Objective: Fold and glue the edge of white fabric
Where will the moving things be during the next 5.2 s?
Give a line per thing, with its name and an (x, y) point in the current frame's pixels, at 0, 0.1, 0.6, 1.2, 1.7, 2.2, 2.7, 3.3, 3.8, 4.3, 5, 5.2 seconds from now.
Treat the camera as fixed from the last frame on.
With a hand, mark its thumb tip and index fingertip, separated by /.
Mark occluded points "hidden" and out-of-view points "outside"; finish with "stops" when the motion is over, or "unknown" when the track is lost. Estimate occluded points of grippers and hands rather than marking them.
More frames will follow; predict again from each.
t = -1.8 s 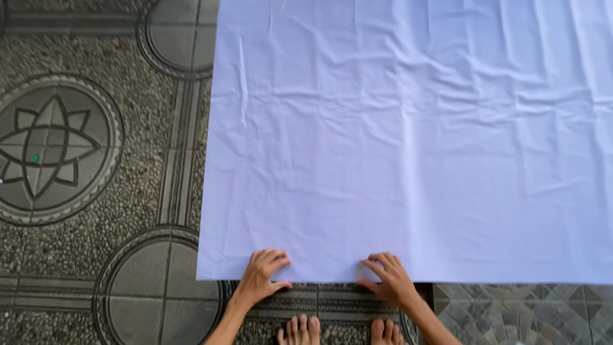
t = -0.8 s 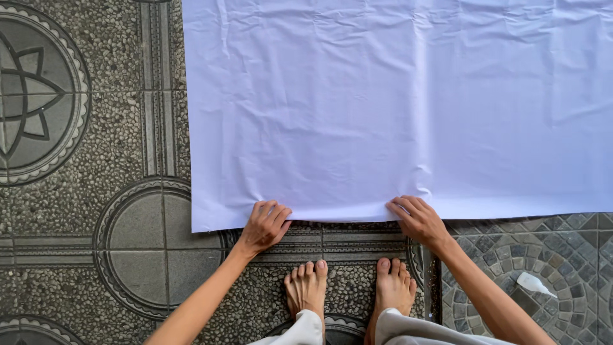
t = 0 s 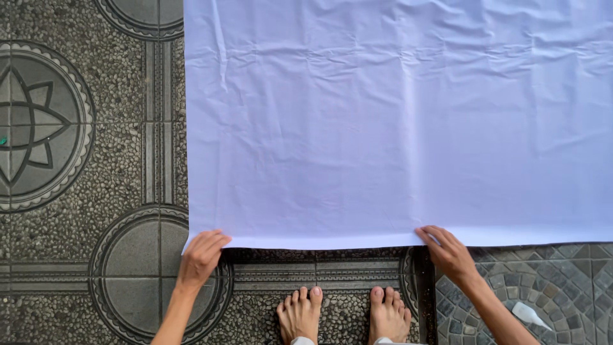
white fabric sheet: (397, 123) (391, 119) (379, 125) (355, 134) (353, 140) (360, 147) (362, 149) (364, 154) (400, 150) (414, 140) stops
left hand: (220, 249)/(232, 243) (220, 248)/(222, 242) (197, 228)/(193, 228) (196, 228)/(188, 224) (273, 239)/(268, 238) (303, 255)/(308, 231) (304, 256)/(311, 232) (231, 234)/(221, 215) (240, 231)/(217, 215) stops
right hand: (433, 248)/(418, 234) (434, 247)/(423, 234) (424, 217)/(432, 219) (414, 219)/(413, 205) (353, 233)/(345, 211) (353, 234)/(345, 211) (352, 244)/(330, 217) (312, 262)/(307, 233) (367, 247)/(363, 221) (442, 218)/(451, 221) (453, 222)/(475, 204) (520, 220)/(547, 231)

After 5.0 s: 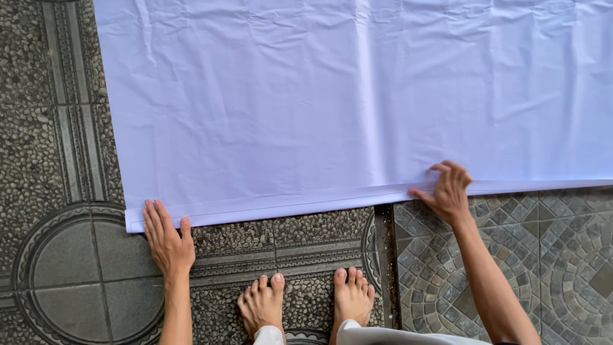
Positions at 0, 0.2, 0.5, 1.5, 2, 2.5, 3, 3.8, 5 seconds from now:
white fabric sheet: (356, 105) (357, 105) (358, 107) (362, 109) (362, 107) (362, 108) (370, 94) (374, 85) (377, 67)
right hand: (413, 193)/(434, 174) (477, 188)/(502, 196) (488, 198)/(486, 200) (468, 190)/(492, 188) (458, 191)/(496, 176) (467, 187)/(500, 170) (469, 191)/(503, 169) (439, 196)/(492, 181) (476, 193)/(523, 174)

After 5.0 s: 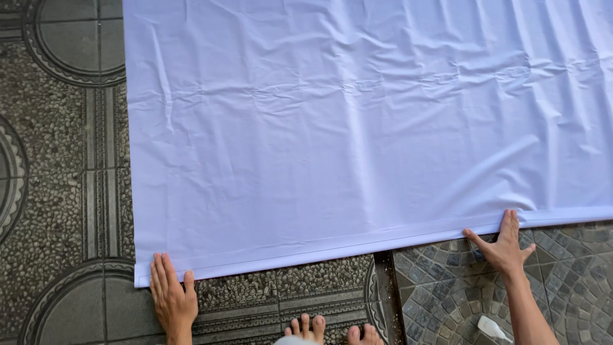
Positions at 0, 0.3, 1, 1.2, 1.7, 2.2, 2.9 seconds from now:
white fabric sheet: (364, 127) (363, 119) (367, 116) (359, 132) (359, 114) (359, 115) (368, 132)
left hand: (189, 277)/(164, 260) (190, 273)/(165, 257) (189, 272)/(164, 257) (189, 273)/(165, 257) (188, 274)/(165, 256) (185, 274)/(163, 256) (186, 276)/(182, 258)
right hand: (467, 236)/(510, 216) (468, 232)/(512, 214) (478, 231)/(510, 218) (477, 224)/(505, 199) (215, 333)/(199, 288) (244, 315)/(236, 275) (392, 280)/(386, 246)

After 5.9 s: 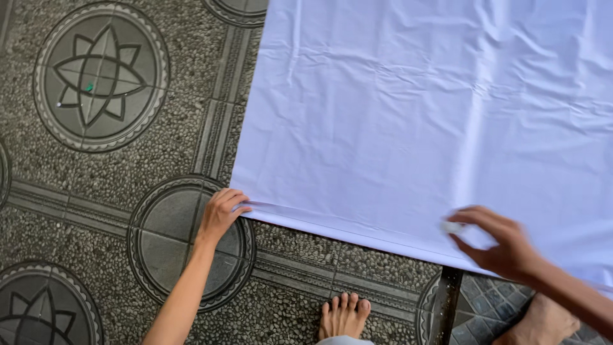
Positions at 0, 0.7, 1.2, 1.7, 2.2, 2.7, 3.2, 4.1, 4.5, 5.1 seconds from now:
white fabric sheet: (431, 129) (393, 126) (378, 124) (365, 123) (364, 127) (376, 131) (407, 142) (436, 155) stops
small white glue bottle: hidden (266, 201) (255, 209) (246, 210) (238, 211) (283, 221) (382, 240) (495, 266) (535, 272) (571, 276)
left hand: (251, 215)/(248, 206) (244, 219)/(241, 215) (239, 218)/(237, 221) (237, 221)/(237, 222) (236, 222)/(236, 224) (238, 220)/(238, 222) stops

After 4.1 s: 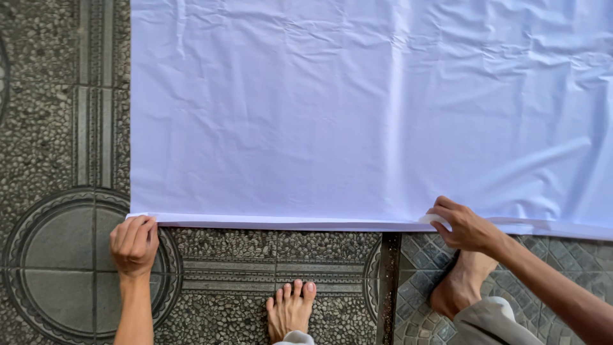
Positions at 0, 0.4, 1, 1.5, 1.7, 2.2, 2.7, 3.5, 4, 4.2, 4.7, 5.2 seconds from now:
white fabric sheet: (372, 115) (373, 117) (376, 114) (373, 112) (373, 110) (369, 109) (363, 103) (306, 98) (275, 97) (279, 101) (325, 104) (365, 111)
small white glue bottle: (436, 220) (471, 219) (501, 216) (512, 163) (507, 149) (507, 149) (501, 147) stops
left hand: (156, 220)/(156, 226) (152, 223)/(154, 228) (152, 222)/(153, 225) (152, 217)/(144, 220) (153, 217)/(143, 218) (154, 217)/(128, 206) (156, 214)/(134, 211) (143, 223)/(148, 217) (140, 226)/(145, 218) (141, 226)/(145, 216) (146, 223)/(148, 214) (148, 221)/(150, 211)
right hand: (432, 230)/(430, 224) (468, 227)/(464, 226) (502, 223)/(496, 219) (505, 170)/(516, 165) (503, 156)/(515, 151) (499, 151)/(513, 148) (255, 292)/(271, 283) (166, 252)/(138, 227) (157, 259)/(137, 228) (160, 261)/(143, 226) (228, 264)/(215, 227) (306, 260)/(300, 224)

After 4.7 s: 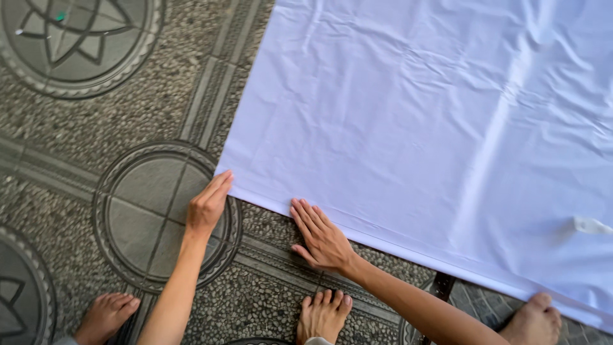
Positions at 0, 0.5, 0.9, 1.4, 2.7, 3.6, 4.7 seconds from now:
white fabric sheet: (431, 132) (463, 149) (462, 158) (455, 160) (481, 157) (487, 161) (490, 162)
left hand: (229, 190)/(234, 183) (230, 189)/(234, 181) (244, 200)/(233, 179) (342, 252)/(361, 231) (455, 300)/(478, 270) (455, 291)/(479, 271) (502, 320)/(531, 301)
right hand: (291, 252)/(292, 214) (365, 273)/(369, 237) (402, 285)/(409, 250) (408, 285)/(412, 252) (450, 299)/(458, 268) (490, 305)/(495, 277) (522, 316)/(532, 289)

